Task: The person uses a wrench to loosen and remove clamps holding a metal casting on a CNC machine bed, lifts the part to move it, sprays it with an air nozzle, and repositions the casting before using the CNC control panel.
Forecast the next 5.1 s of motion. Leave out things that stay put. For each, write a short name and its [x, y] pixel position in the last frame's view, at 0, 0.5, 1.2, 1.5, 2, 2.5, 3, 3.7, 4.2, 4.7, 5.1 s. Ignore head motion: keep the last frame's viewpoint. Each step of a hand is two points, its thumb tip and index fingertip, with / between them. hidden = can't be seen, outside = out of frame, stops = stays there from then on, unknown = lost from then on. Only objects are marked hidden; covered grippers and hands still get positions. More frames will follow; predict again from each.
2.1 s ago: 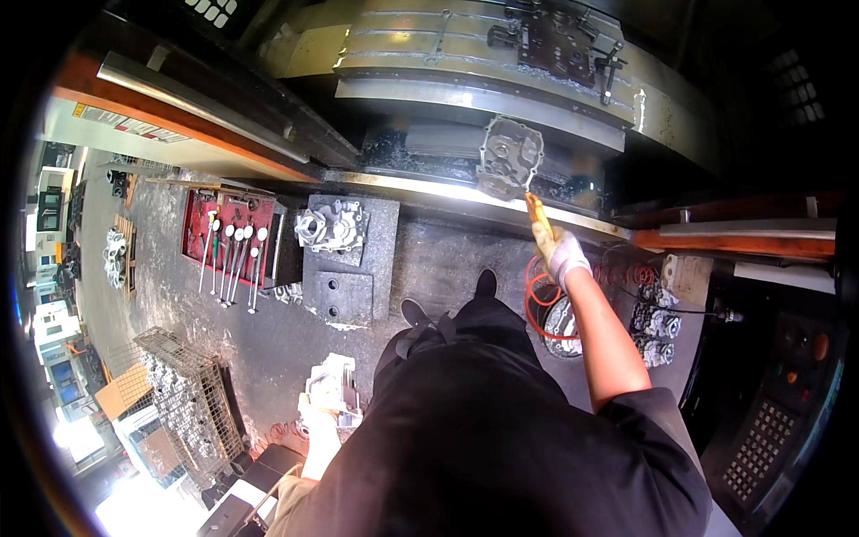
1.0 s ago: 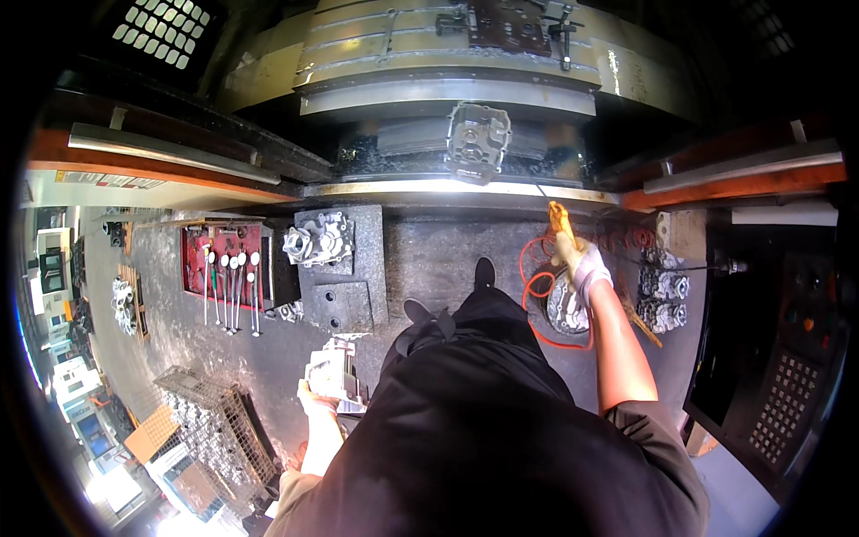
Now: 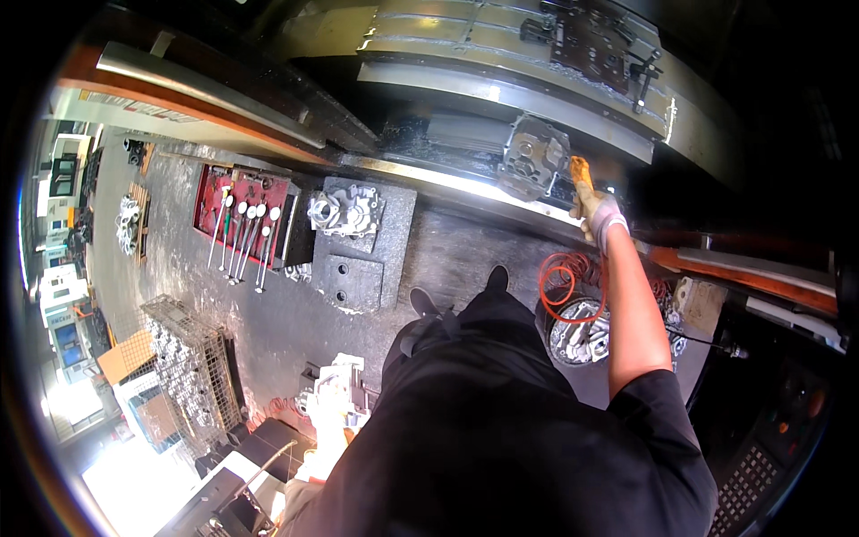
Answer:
orange air blow gun: [580, 172] [562, 180] [555, 261] [587, 288] [509, 306] [472, 297] [490, 310] [485, 283] [532, 272] [648, 262] [693, 266]
aluminium housing casting: [338, 389] [338, 380] [318, 355] [312, 348] [291, 342] [283, 361] [295, 361] [296, 363] [325, 320] [389, 152] [433, 127]
left hand: [313, 397]/[321, 383] [306, 382]/[323, 371] [288, 350]/[304, 342] [282, 339]/[297, 336] [250, 341]/[270, 341] [236, 381]/[253, 367] [245, 371]/[267, 364] [253, 375]/[276, 369] [275, 317]/[295, 313] [424, 202]/[402, 197] [428, 126]/[417, 141]
right hand: [577, 181]/[575, 201] [564, 190]/[563, 213] [557, 270]/[551, 288] [587, 293]/[576, 309] [519, 320]/[518, 318] [482, 305]/[495, 310] [498, 314]/[510, 323] [488, 289]/[505, 300] [527, 289]/[534, 296] [617, 273]/[613, 270] [664, 260]/[670, 249]

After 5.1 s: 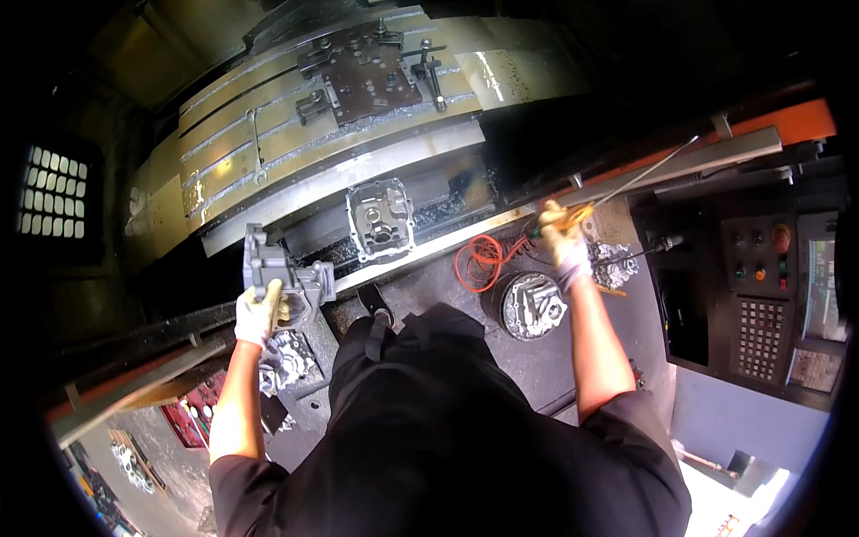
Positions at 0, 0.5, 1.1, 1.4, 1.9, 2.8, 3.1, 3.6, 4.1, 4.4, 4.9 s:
orange air blow gun: [574, 216] [563, 189] stops
aluminium housing casting: [285, 278] [255, 252] [271, 195] [304, 94] [351, 17] [351, 12] [352, 13] [353, 17] [356, 31] [329, 46] [329, 28]
left hand: [280, 282]/[282, 297] [228, 261]/[245, 272] [292, 215]/[282, 202] [287, 124]/[276, 120] [329, 34]/[319, 31] [326, 19]/[318, 22] [331, 22]/[321, 26] [326, 32]/[318, 33] [329, 19]/[321, 19] [292, 31]/[291, 30] [310, 25]/[307, 22]
right hand: [547, 225]/[547, 210] [495, 209]/[495, 215] [310, 214]/[315, 200] [340, 94]/[346, 90] [378, 23]/[393, 17] [374, 8]/[383, 8] [368, 11]/[378, 16] [386, 25]/[386, 20] [388, 27]/[386, 18] [397, 29]/[397, 21] [398, 46]/[389, 37]

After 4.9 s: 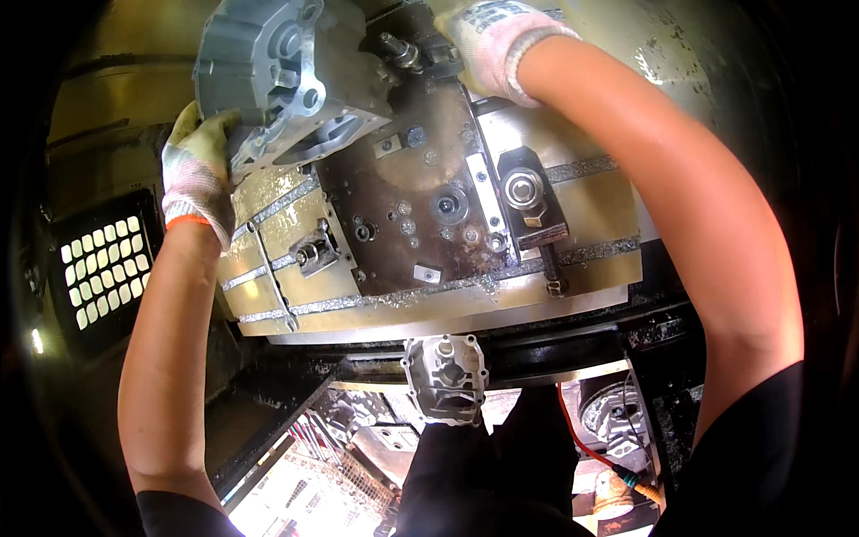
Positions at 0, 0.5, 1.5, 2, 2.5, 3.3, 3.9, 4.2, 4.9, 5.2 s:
aluminium housing casting: [289, 81] [310, 73] [333, 42] [311, 40] [307, 39] [319, 40] [322, 63] [341, 110] [304, 71] [288, 54]
aluminium housing casting: [446, 379] [446, 379] [446, 379] [446, 379] [446, 379] [446, 379] [446, 379] [446, 379] [470, 362] [441, 418]
black strap clamp: [296, 130] [296, 130] [296, 130] [296, 130] [309, 124] [299, 113] [311, 109] hidden hidden hidden
left hand: [234, 113]/[234, 98] [249, 105]/[232, 98] [253, 102]/[267, 100] [281, 135]/[268, 116] [332, 143]/[318, 104] [320, 123]/[302, 98] [313, 119]/[323, 94] [280, 159]/[276, 163] [461, 386]/[453, 378] [440, 431]/[438, 416]
right hand: [473, 73]/[453, 42] [426, 78]/[407, 27] [418, 7]/outside [287, 57]/[298, 9] [295, 54]/[306, 13] [308, 56]/[312, 15] [293, 53]/[290, 25] [250, 56]/[266, 16] [508, 310]/[506, 311] [487, 408]/[481, 378]

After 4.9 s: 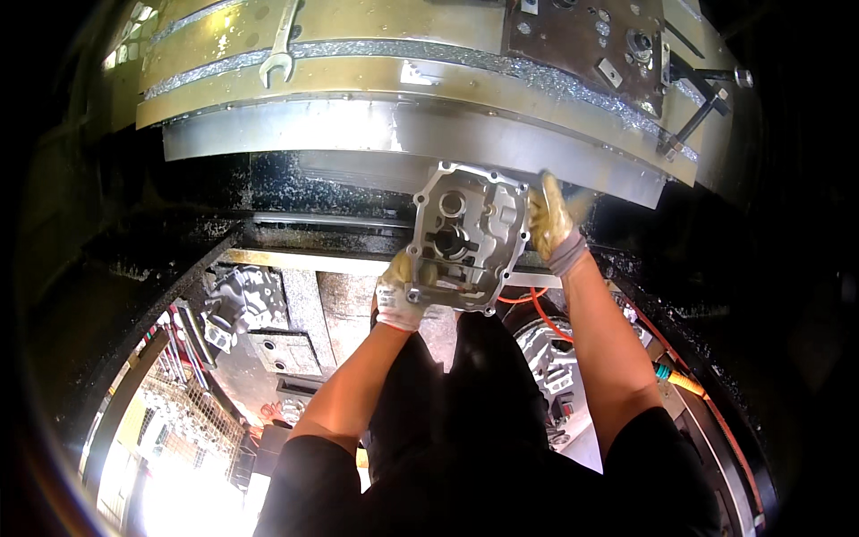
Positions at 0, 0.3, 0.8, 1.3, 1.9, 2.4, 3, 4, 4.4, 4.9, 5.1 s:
aluminium housing casting: [467, 238] [500, 280] [584, 272] [650, 190] [643, 12] [634, 11] [628, 23] [661, 26] [657, 25] [632, 24] [630, 26]
black strap clamp with long bolt: [701, 83] [701, 83] [701, 83] [701, 83] hidden hidden hidden [716, 77] [720, 73] [717, 68] [709, 71]
left hand: [434, 272]/[423, 260] [446, 319]/[444, 296] [525, 315]/[560, 337] [593, 228]/[565, 176] [635, 1]/outside outside [625, 12]/[598, 18] [743, 37]/[727, 19] [748, 38]/[736, 19] [732, 34]/[726, 15] [741, 37]/[727, 18]
right hand: [552, 180]/[521, 190] [636, 242]/[610, 212] [656, 384]/[679, 314] [734, 221]/[713, 188] [714, 4]/[702, 13] [710, 6]/[701, 14] [700, 15]/[693, 34] [724, 66]/[703, 64] [720, 103]/[723, 57] [727, 88]/[727, 81] [718, 70]/[719, 77]

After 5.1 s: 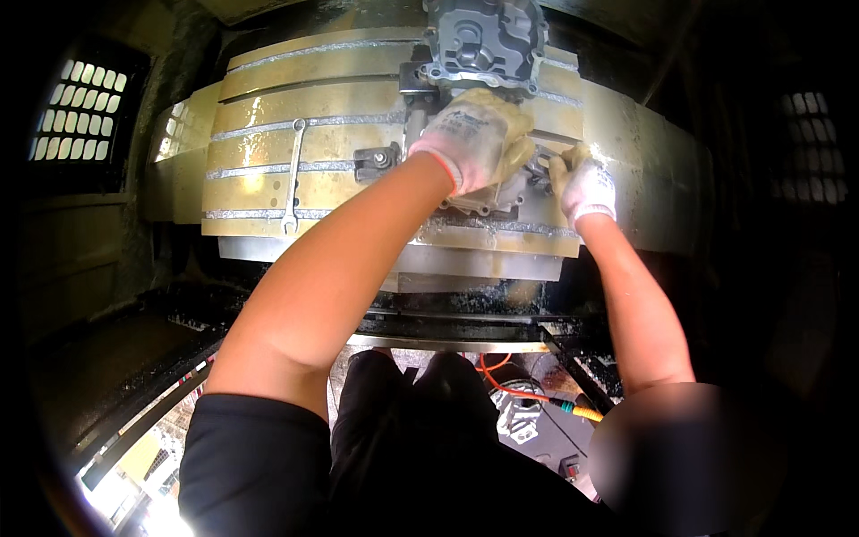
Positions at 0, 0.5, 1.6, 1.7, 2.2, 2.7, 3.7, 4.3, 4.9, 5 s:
steel combination wrench: [294, 176] [294, 176] [294, 176] [294, 176] [294, 176] [298, 162] [561, 58] [611, 112] [581, 24] [575, 22]
left hand: [524, 144]/[522, 129] [388, 144]/[373, 119] [395, 167]/[395, 149] [393, 158]/[391, 145] [375, 165]/[369, 155] [302, 195]/[292, 201] outside stops
right hand: [555, 161]/[568, 161] [437, 107]/[461, 59] [443, 112]/[456, 67] [445, 111]/[459, 66] [446, 107]/[460, 67] [439, 103]/[459, 63] [544, 84]/[535, 91] [617, 115]/[624, 143] [536, 68]/[549, 59] [532, 62]/[543, 55]

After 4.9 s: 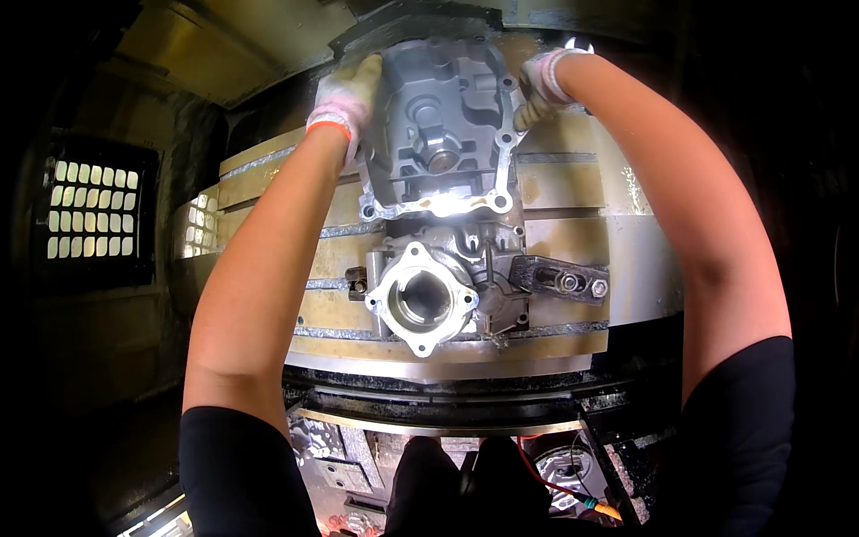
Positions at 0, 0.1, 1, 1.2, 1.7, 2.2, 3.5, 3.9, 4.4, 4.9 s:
steel combination wrench: [574, 50] [566, 50] [543, 158] [540, 162] [550, 165] [617, 276] [371, 390] [384, 338] [349, 340] [378, 332]
left hand: [374, 58]/[362, 76] [376, 56]/[366, 73] [378, 50]/[366, 68] [379, 51]/[362, 71] [384, 50]/[366, 72] [385, 50]/[382, 67] [401, 45]/[394, 65] [401, 49]/[401, 70] stops
right hand: [532, 126]/[546, 107] [526, 118]/[540, 103] [551, 151]/[584, 151] [543, 157]/[577, 166] [563, 163]/[595, 177] [634, 263]/[671, 274] [405, 427]/[404, 452] [428, 368]/[429, 399] [361, 374]/[352, 401] [422, 388]/[423, 405]

